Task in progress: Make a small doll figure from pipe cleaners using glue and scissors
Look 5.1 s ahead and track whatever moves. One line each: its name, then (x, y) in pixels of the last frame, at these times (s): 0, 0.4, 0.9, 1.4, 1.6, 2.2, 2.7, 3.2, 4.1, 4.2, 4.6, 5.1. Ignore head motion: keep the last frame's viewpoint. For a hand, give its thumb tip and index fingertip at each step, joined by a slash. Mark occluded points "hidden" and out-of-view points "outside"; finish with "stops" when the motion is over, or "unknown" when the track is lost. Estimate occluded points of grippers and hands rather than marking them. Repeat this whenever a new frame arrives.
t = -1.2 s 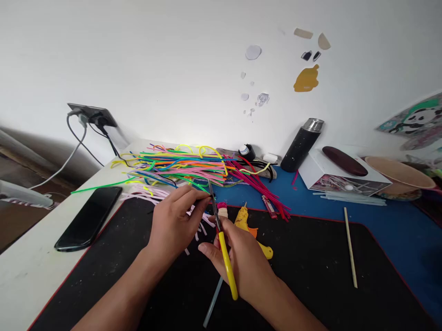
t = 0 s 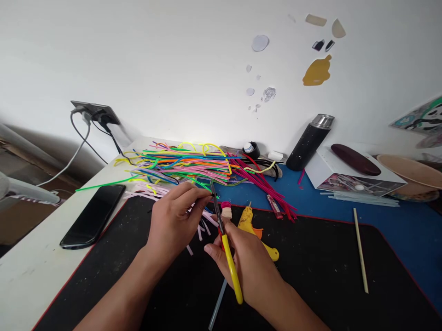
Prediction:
yellow and red scissors: (224, 236) (222, 240) (267, 214) (272, 213) (271, 211) (266, 212) (266, 213) (266, 213) stops
long black pipe cleaner: (209, 196) (193, 193) (188, 206) (188, 209) (188, 209) (172, 210) stops
left hand: (206, 195)/(211, 199) (203, 191)/(203, 196) (212, 200)/(214, 203) (215, 209)/(221, 210) (215, 209)/(219, 210) stops
right hand: (209, 247)/(209, 227) (200, 254)/(202, 225) (249, 210)/(244, 195) (255, 208)/(250, 195) (255, 208)/(251, 194) (251, 210)/(246, 197) (249, 211)/(246, 197) stops

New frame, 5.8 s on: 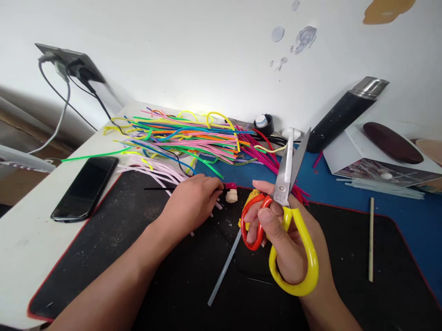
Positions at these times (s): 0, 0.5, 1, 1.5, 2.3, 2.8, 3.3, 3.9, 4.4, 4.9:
yellow and red scissors: (280, 209) (253, 218) (240, 228) (261, 218) (240, 228) (237, 229) (238, 228) (239, 226) stops
long black pipe cleaner: (168, 189) (194, 174) (188, 173) (190, 173) (192, 174) (196, 177) (203, 179) (209, 183) stops
left hand: (218, 191)/(220, 192) (208, 171)/(210, 172) (202, 170)/(205, 171) (203, 170)/(207, 171) (203, 172)/(207, 173) (205, 173)/(211, 176) (212, 179)/(216, 181) (215, 180)/(219, 183) (216, 182)/(222, 184) (218, 183)/(221, 184)
right hand: (259, 205)/(255, 185) (234, 218)/(228, 199) (217, 236)/(217, 209) (245, 217)/(235, 198) (229, 239)/(218, 209) (218, 242)/(214, 212) (218, 238)/(217, 212) (216, 234)/(217, 211) (216, 236)/(218, 206) (217, 229)/(220, 219)

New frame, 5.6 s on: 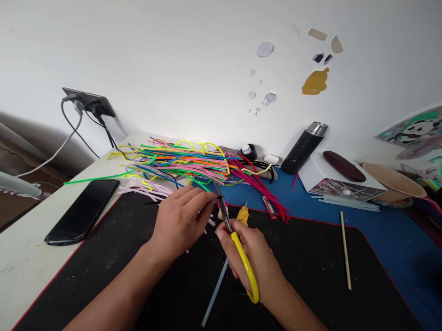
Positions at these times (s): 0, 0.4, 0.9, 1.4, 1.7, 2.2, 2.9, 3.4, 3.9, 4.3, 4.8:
yellow and red scissors: (231, 234) (229, 233) (232, 235) (240, 232) (268, 214) (271, 216) (279, 234) (278, 237) (313, 248) stops
long black pipe cleaner: (155, 203) (154, 201) (156, 202) (152, 204) (158, 208) (150, 204) (211, 215) (213, 193) (201, 202) (189, 226) (189, 226)
left hand: (214, 199)/(215, 202) (212, 198)/(215, 201) (214, 200)/(217, 203) (209, 196)/(212, 198) (213, 199)/(216, 200) (210, 194)/(215, 196) (207, 216)/(212, 212) (218, 187)/(216, 186) (208, 189)/(209, 181) (162, 161)/(163, 162) (231, 181)/(232, 182)
right hand: (216, 231)/(216, 240) (209, 240)/(214, 232) (211, 230)/(219, 241) (224, 222)/(224, 236) (260, 202)/(248, 214) (255, 214)/(259, 213) (282, 243)/(276, 228) (281, 244)/(276, 230) (276, 202)/(268, 204) (275, 206)/(265, 205) (268, 212)/(259, 211)

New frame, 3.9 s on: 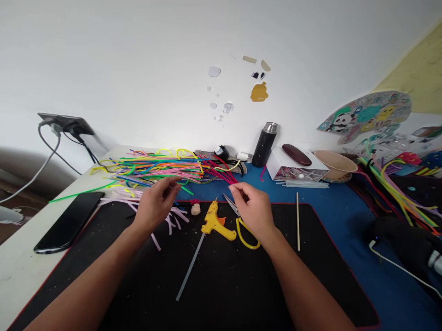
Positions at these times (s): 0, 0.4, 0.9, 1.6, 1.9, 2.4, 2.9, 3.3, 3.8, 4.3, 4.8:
long black pipe cleaner: (166, 192) (144, 211) stops
left hand: (180, 186)/(182, 180) (138, 168)/(140, 169) (205, 178)/(207, 180) (207, 176)/(207, 178) (207, 176)/(207, 178) (208, 178)/(207, 180) (205, 176)/(204, 179) (207, 176)/(206, 180) (209, 175)/(207, 177) (210, 175)/(208, 176) (212, 176)/(212, 173)
right hand: (232, 188)/(230, 192) (234, 192)/(229, 193) (228, 197)/(223, 198) (226, 200)/(220, 201) (223, 201)/(218, 203) (220, 204)/(215, 206) (221, 204)/(215, 204) (219, 204)/(214, 207) (218, 205)/(212, 208) (216, 208)/(211, 211) (214, 209)/(211, 215)

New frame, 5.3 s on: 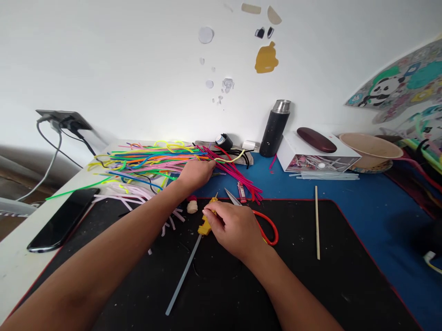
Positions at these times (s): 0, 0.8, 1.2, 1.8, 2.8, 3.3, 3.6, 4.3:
tiny black pipe cleaner piece: hidden (192, 189) (184, 195) (186, 194) (190, 199) (188, 200) stops
left hand: (213, 167)/(211, 168) (192, 191)/(191, 193) (183, 194)/(184, 197) (181, 197)/(184, 201) (187, 201)/(189, 203) (185, 203)/(186, 205) stops
right hand: (207, 209)/(206, 216) (213, 199)/(211, 204) (192, 195)/(193, 196) (188, 197)/(187, 201) (192, 202)/(192, 207) (192, 202)/(190, 206) stops

